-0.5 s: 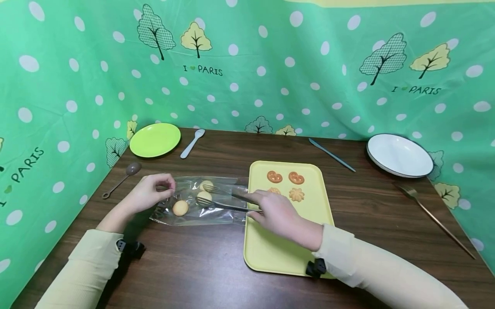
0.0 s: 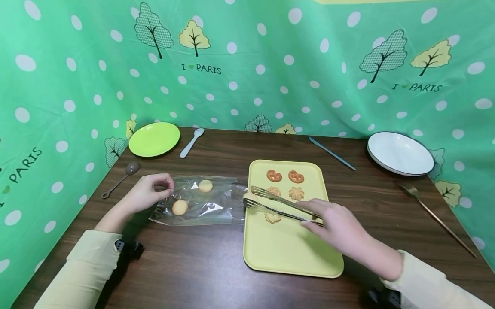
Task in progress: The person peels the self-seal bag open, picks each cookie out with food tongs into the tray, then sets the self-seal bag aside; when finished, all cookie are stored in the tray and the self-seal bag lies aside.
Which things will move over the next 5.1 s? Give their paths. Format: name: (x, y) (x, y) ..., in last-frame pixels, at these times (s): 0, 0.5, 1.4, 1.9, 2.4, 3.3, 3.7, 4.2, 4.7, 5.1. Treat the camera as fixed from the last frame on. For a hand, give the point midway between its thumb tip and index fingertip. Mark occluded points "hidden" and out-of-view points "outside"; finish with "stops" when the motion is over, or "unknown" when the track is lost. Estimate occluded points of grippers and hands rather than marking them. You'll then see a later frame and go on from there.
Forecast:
metal food tongs: (285, 207) (332, 222) (285, 202) (237, 203) (213, 203) (229, 199) (266, 203) (311, 233) (310, 234) (278, 204)
round pale cookie: (250, 199) (294, 212) (298, 215) stops
round golden cookie: (179, 208) (179, 208) (179, 208) (179, 208) (179, 208) (199, 203) (231, 203) (267, 231) (272, 237) (272, 238)
right hand: (307, 214) (356, 232) (307, 209) (260, 204) (234, 201) (250, 199) (288, 207) (333, 238) (333, 239) (300, 211)

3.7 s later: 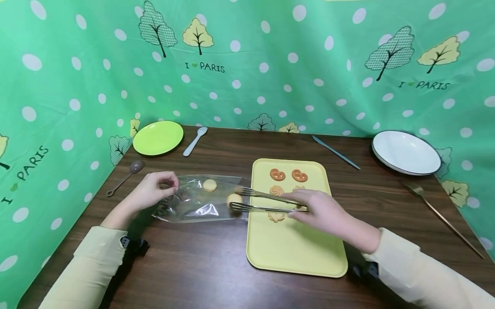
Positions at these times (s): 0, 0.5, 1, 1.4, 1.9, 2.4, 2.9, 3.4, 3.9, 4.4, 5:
metal food tongs: (269, 203) (314, 232) (314, 234) (282, 204) (248, 193) (238, 191) (237, 190) (246, 192) (291, 205) (341, 230) (350, 231)
round golden cookie: (234, 202) (270, 231) (276, 237) stops
round pale cookie: (210, 185) (210, 185) (210, 185) (210, 185) (210, 185) (210, 185) (209, 185) (216, 189) (253, 199) (296, 224) (303, 237)
right hand: (292, 207) (337, 238) (337, 239) (304, 211) (268, 198) (254, 192) (252, 192) (265, 197) (316, 213) (366, 239) (375, 239)

